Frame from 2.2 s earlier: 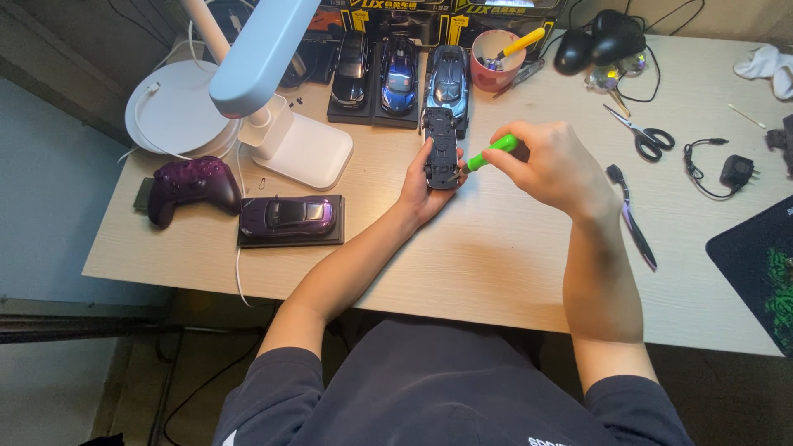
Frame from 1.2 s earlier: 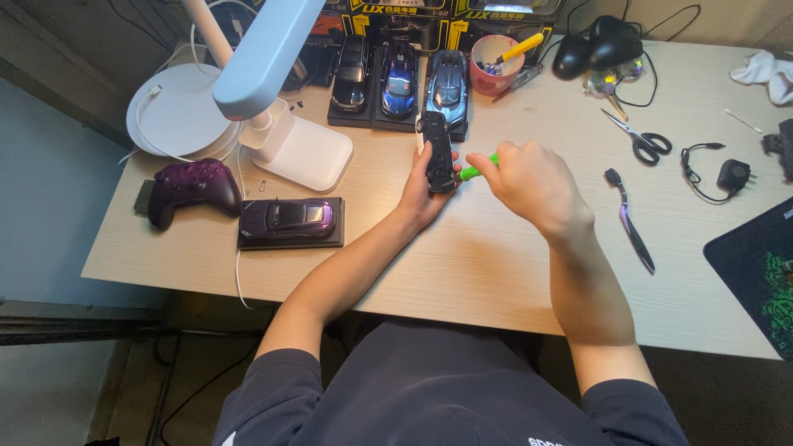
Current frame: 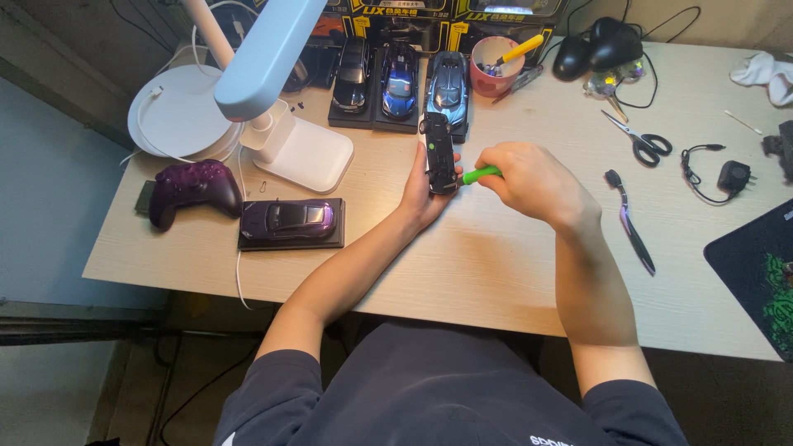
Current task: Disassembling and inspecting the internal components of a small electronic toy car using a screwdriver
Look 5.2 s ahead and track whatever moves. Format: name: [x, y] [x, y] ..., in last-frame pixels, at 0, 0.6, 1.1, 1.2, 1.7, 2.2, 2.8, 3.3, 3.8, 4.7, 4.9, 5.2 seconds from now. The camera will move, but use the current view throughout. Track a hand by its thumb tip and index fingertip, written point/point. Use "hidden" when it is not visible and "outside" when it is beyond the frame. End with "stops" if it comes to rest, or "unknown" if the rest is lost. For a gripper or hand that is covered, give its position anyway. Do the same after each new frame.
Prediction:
right hand: [479, 178]/[484, 176] [478, 173]/[479, 167] [481, 173]/[489, 173] [479, 174]/[482, 171] [479, 172]/[478, 163] [474, 175]/[490, 146] [480, 172]/[490, 175] [488, 174]/[484, 165] [479, 172]/[475, 162] [481, 178]/[480, 170] [474, 164]/[499, 168] [484, 176]/[487, 173]

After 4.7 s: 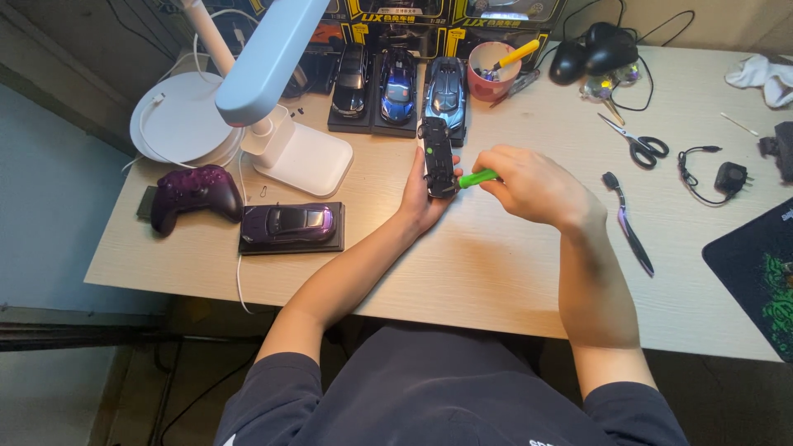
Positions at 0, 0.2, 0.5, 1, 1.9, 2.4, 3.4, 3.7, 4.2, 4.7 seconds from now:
green-handled screwdriver: [475, 178] [478, 183] [478, 177] [484, 179] [509, 123] [509, 134] stops
white toy car body shell: [421, 146] [422, 147] [424, 146] [427, 147] [439, 145] [445, 149] stops
black toy car chassis with wheels: [439, 157] [440, 157] [441, 158] [443, 158] [452, 162] [459, 164] stops
left hand: [418, 146]/[452, 153] [422, 149]/[455, 156] [422, 147]/[455, 153] [424, 149]/[459, 158] [436, 148]/[468, 161] [447, 153]/[460, 147] stops
right hand: [479, 181]/[478, 173] [473, 167]/[497, 171] [482, 179]/[485, 176] [494, 171]/[498, 177] [522, 116]/[524, 121] [524, 115]/[535, 152] [510, 135]/[508, 132] [513, 122]/[530, 145] [515, 115]/[531, 145] [518, 117]/[536, 150]

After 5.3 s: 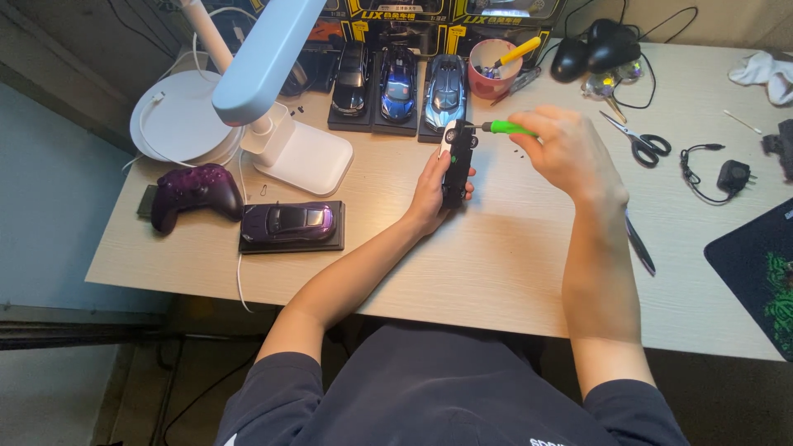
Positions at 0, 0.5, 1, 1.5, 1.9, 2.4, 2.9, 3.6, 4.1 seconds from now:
green-handled screwdriver: [509, 128] [509, 126] [513, 127] [512, 124] [542, 126] [557, 121] [554, 124] stops
white toy car body shell: [445, 147] [444, 147] [443, 148] [437, 142] [426, 133] [463, 156] [465, 171] stops
black toy car chassis with wheels: [458, 164] [458, 163] [458, 162] [452, 154] [440, 139] [472, 165] [472, 183] stops
left hand: [448, 152]/[455, 142] [448, 151]/[457, 143] [451, 153]/[452, 140] [448, 144]/[448, 130] [437, 139]/[430, 122] [467, 178]/[462, 140] [470, 188]/[474, 153] stops
right hand: [513, 131]/[506, 121] [506, 134]/[519, 95] [518, 129]/[516, 122] [519, 123]/[526, 130] [553, 120]/[556, 123] [571, 116]/[574, 116] [568, 118]/[569, 119] stops

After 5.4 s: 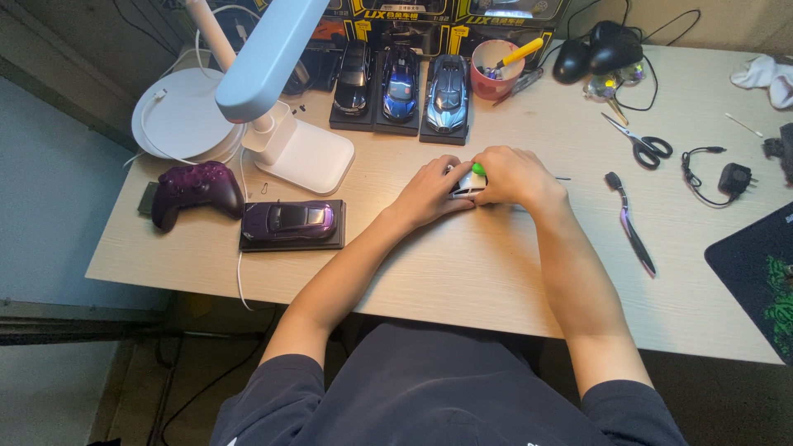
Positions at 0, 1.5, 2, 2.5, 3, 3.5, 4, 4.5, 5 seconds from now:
green-handled screwdriver: [486, 171] [520, 141] [567, 122] [486, 147] [483, 149] [493, 144] [494, 144] [524, 135] [539, 134]
white toy car body shell: [467, 182] [473, 183] [429, 134] [403, 132] [403, 130] [403, 131] [410, 133] [439, 141] [453, 167]
black toy car chassis with wheels: [470, 196] [480, 196] [446, 145] [420, 133] [424, 136] [426, 136] [433, 135] [457, 150] [463, 180]
left hand: [472, 207]/[474, 164] [468, 205]/[469, 163] [438, 139]/[453, 149] [402, 127]/[435, 134] [409, 129]/[435, 133] [418, 132]/[440, 140] [436, 136]/[436, 139] [454, 175]/[424, 133] [449, 198]/[445, 155]
right hand: [480, 199]/[482, 174] [496, 167]/[505, 135] [538, 112]/[550, 117] [487, 139]/[491, 141] [484, 137]/[493, 139] [492, 129]/[502, 136] [493, 130]/[502, 136] [526, 117]/[535, 128] [537, 119]/[549, 124]

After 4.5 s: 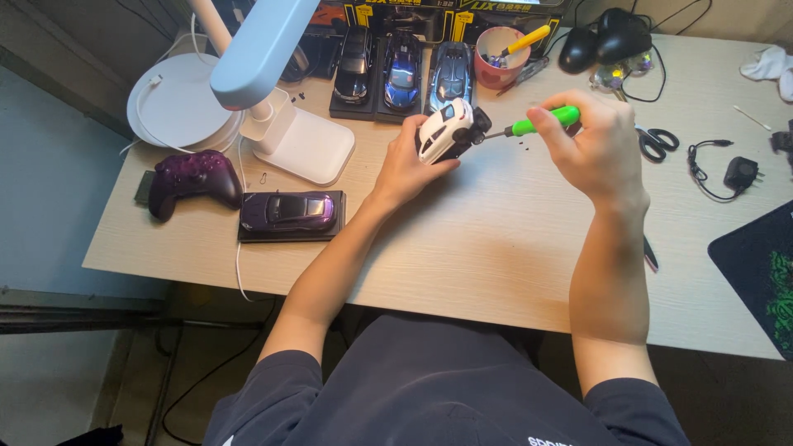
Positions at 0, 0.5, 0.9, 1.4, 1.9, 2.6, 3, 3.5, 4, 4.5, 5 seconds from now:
green-handled screwdriver: [533, 125] [550, 124] [553, 125] [551, 129] [580, 110] [598, 120] [594, 124] [576, 138] stops
white toy car body shell: [444, 130] [457, 157] [469, 175] [471, 170] [421, 131] [410, 150] [411, 149] [401, 155] stops
black toy car chassis with wheels: [461, 140] [467, 171] [476, 191] [479, 187] [466, 183] [466, 183] [466, 183] [470, 182] [471, 187] [461, 190] [460, 193]
left hand: [458, 166]/[428, 122] [453, 189]/[449, 145] [464, 199]/[460, 162] [472, 204]/[462, 157] [434, 149]/[404, 109] [419, 165]/[396, 140] [412, 166]/[395, 140] [470, 192]/[469, 159] [461, 205]/[469, 159] [460, 213]/[470, 157] [460, 212]/[469, 158]
right hand: [535, 106]/[544, 117] [546, 108]/[558, 114] [547, 109]/[559, 113] [545, 112]/[557, 115] [578, 109]/[585, 103] [609, 121]/[605, 114] [599, 131]/[602, 125] [574, 159]/[580, 149] [510, 162]/[507, 142] [471, 209]/[480, 184] [467, 216]/[479, 190]

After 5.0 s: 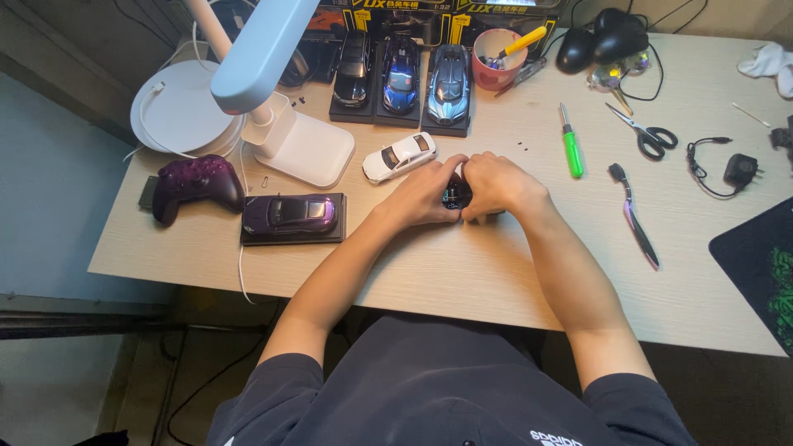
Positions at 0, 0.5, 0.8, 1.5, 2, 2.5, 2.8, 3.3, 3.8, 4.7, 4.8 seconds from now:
black plastic car interior insert: [465, 190] [466, 194] [467, 194] [459, 193] [461, 194] [462, 195] [490, 176] [558, 200] [549, 201] stops
left hand: [458, 214]/[466, 159] [461, 221]/[470, 164] [460, 221]/[471, 165] [460, 221]/[469, 160] [452, 218]/[465, 162] [455, 217]/[467, 163] [452, 217]/[464, 166] [456, 221]/[466, 170] [474, 222]/[467, 173] [419, 167]/[403, 143] [419, 166]/[403, 143]
right hand: [466, 217]/[477, 191] [467, 226]/[481, 200] [470, 225]/[483, 205] [464, 219]/[476, 193] [459, 217]/[462, 198] [470, 216]/[472, 191] [483, 196]/[496, 161] [534, 218]/[556, 189] [529, 184]/[565, 172] [703, 177]/[712, 177] [684, 182]/[697, 186]

